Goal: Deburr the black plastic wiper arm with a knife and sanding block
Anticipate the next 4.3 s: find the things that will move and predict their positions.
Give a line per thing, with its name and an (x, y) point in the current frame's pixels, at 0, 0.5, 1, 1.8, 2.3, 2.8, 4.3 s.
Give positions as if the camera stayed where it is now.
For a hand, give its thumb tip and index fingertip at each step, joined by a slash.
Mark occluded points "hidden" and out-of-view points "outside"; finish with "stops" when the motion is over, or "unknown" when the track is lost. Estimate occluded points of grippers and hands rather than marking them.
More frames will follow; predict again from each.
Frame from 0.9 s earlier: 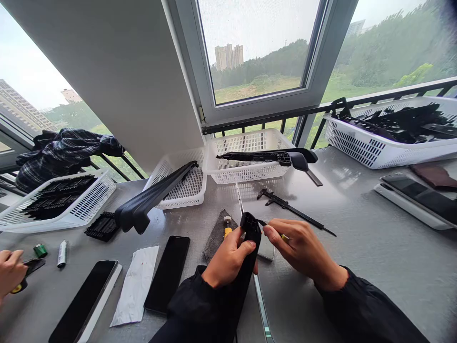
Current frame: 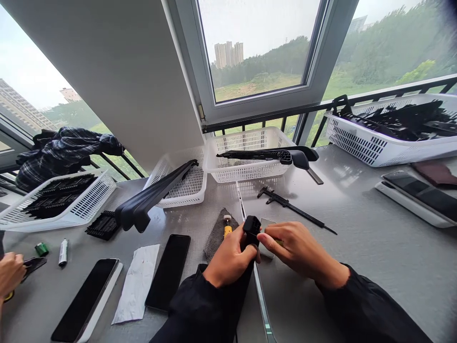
black plastic wiper arm: (239, 286) (239, 288) (240, 288) (241, 287) (238, 289) (229, 285) (233, 286)
small yellow-handled file: (270, 238) hidden hidden (268, 233) (267, 247) (256, 225) (257, 229)
left hand: (258, 250)/(259, 242) (257, 251)/(264, 240) (259, 253)/(259, 245) (261, 251)/(261, 240) (255, 228)/(255, 238) (230, 210)/(233, 227) (234, 221)/(239, 237)
right hand: (256, 234)/(274, 253) (257, 233)/(266, 238) (264, 228)/(274, 243) (252, 235)/(261, 235) (253, 244)/(257, 235) (259, 231)/(252, 225) (262, 232)/(250, 229)

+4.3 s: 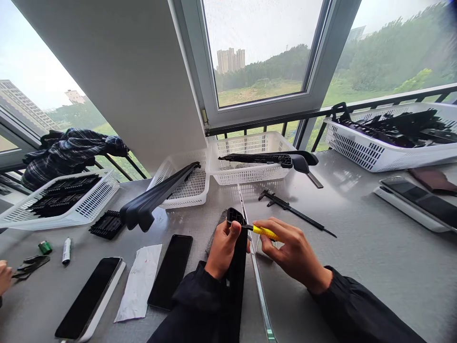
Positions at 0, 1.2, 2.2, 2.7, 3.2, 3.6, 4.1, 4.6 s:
black plastic wiper arm: (235, 284) (236, 284) (236, 284) (236, 284) (237, 284) (236, 284) (233, 289) (225, 292)
small yellow-handled file: (258, 230) (257, 230) (254, 227) (259, 232) (263, 231) (264, 232) (271, 232) (273, 230)
left hand: (237, 221)/(241, 237) (238, 220)/(249, 240) (235, 218)/(248, 243) (238, 221)/(250, 244) (248, 223)/(252, 243) (252, 225)/(250, 253) (253, 240)/(259, 224) (248, 241)/(257, 221)
right hand: (264, 233)/(252, 230) (261, 234)/(249, 230) (259, 233)/(248, 223) (264, 235)/(250, 233) (269, 234)/(256, 234) (271, 234)/(258, 233) (278, 233)/(265, 234) (278, 232)/(266, 232)

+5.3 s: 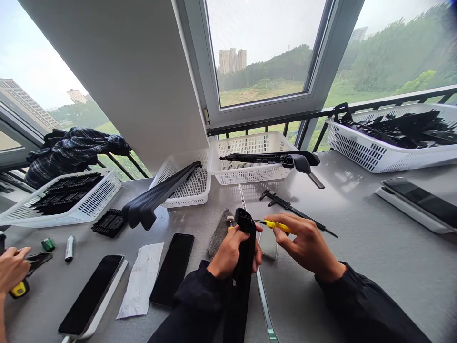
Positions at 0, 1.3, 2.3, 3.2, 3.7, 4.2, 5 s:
black plastic wiper arm: (241, 284) (239, 278) (236, 275) (230, 260) (221, 266) (221, 271) (217, 264)
small yellow-handled file: (271, 224) (268, 228) (260, 233) (260, 215) (256, 222) (245, 223) (230, 228)
left hand: (251, 231)/(263, 227) (237, 219)/(244, 223) (231, 216)/(231, 227) (231, 219)/(230, 202) (214, 228)/(222, 214) (214, 228)/(223, 231) (205, 229)/(218, 229)
right hand: (277, 225)/(265, 224) (273, 231)/(262, 231) (267, 237)/(257, 237) (264, 220)/(255, 216) (260, 227)/(252, 222) (254, 228)/(245, 225) (236, 233)/(237, 238)

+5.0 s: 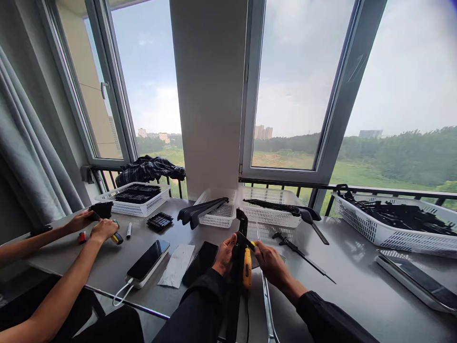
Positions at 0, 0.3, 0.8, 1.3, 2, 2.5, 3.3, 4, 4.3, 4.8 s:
black plastic wiper arm: (236, 267) (238, 265) (239, 264) (236, 260) (238, 253) (239, 253) (240, 249) (245, 248) stops
small yellow-handled file: (251, 244) (250, 245) (249, 242) (260, 233) (255, 246) (255, 247) (261, 246) (264, 239) (265, 235) (266, 235)
left hand: (236, 234)/(240, 243) (233, 234)/(239, 245) (235, 236)/(241, 245) (239, 233)/(241, 233) (239, 228)/(239, 227) (237, 224)/(239, 237) (243, 226)/(248, 229) (245, 227)/(247, 228) (251, 232)/(254, 232) (250, 231)/(253, 232)
right hand: (255, 247)/(253, 255) (252, 245)/(252, 258) (253, 245)/(252, 253) (262, 237)/(259, 242) (258, 248)/(252, 247) (256, 249)/(252, 250) (259, 242)/(259, 252) (264, 235)/(263, 248) (267, 231)/(266, 246) (267, 232)/(264, 243)

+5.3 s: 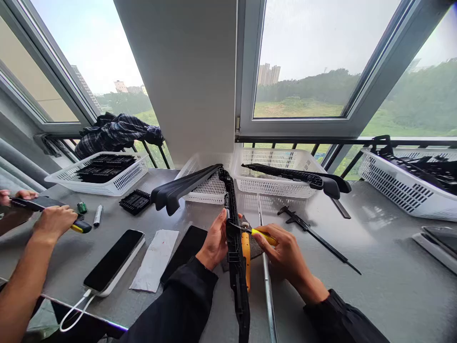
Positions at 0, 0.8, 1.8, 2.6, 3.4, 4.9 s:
black plastic wiper arm: (234, 243) (232, 234) (232, 231) (232, 230) (232, 231) hidden
small yellow-handled file: (254, 232) (262, 228) (254, 241) (254, 242) (252, 247) (250, 255)
left hand: (228, 207)/(240, 217) (233, 214)/(244, 224) (232, 212)/(232, 233) (232, 211)/(233, 232) (232, 211)/(244, 212) unknown
right hand: (255, 233)/(252, 236) (258, 227)/(257, 232) (250, 238)/(255, 253) (252, 240)/(254, 252) (248, 244)/(251, 256) (247, 252)/(252, 262)

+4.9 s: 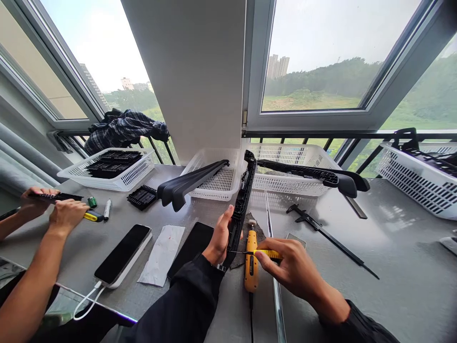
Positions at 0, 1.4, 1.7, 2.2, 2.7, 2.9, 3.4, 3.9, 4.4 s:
black plastic wiper arm: hidden (242, 199) (244, 199) (244, 201) (245, 200) (251, 201) (254, 205) stops
small yellow-handled file: (257, 252) (261, 248) (260, 249) (262, 242) (268, 237) (276, 226) stops
right hand: (254, 250)/(259, 260) (257, 246)/(263, 256) (256, 247)/(261, 257) (258, 240)/(265, 253) (266, 231)/(279, 253) (273, 224)/(277, 238) (271, 226)/(270, 232) (274, 224)/(285, 243) (275, 226)/(285, 244)

